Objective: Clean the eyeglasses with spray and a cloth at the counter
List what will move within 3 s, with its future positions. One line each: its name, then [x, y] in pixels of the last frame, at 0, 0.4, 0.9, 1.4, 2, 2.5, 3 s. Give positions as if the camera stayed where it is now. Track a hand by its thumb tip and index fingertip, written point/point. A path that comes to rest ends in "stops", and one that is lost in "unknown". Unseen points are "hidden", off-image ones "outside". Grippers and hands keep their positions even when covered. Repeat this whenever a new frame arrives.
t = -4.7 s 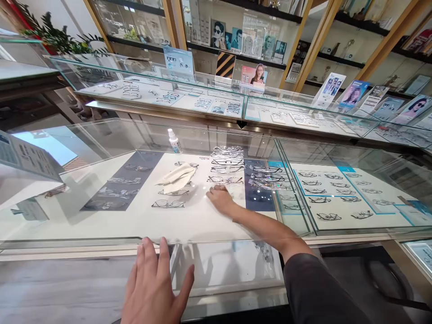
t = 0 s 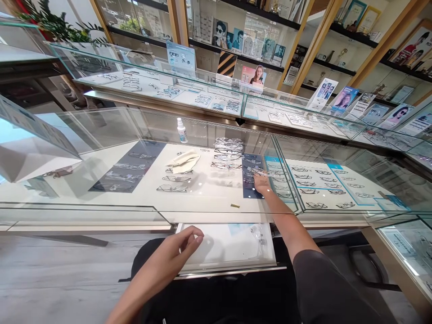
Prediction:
thin metal-framed eyeglasses: [257, 171] [257, 171] [257, 171] [257, 171] [261, 172] [259, 175] [250, 237]
left hand: [203, 237]/[200, 246] [203, 237]/[199, 246] [203, 238]/[198, 248] [203, 244]/[200, 251] [204, 246]/[201, 254] [204, 247]/[201, 254] [204, 252]/[203, 254]

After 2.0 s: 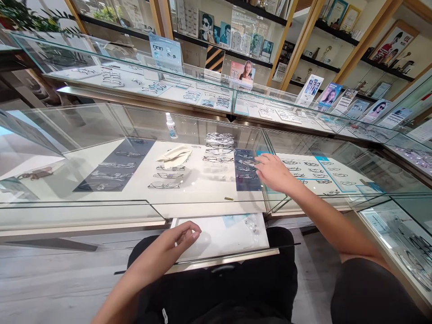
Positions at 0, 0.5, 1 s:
thin metal-framed eyeglasses: [250, 164] [249, 166] [243, 225]
right hand: [256, 170]/[254, 171] [259, 173]/[254, 171] [252, 237]/[251, 232]

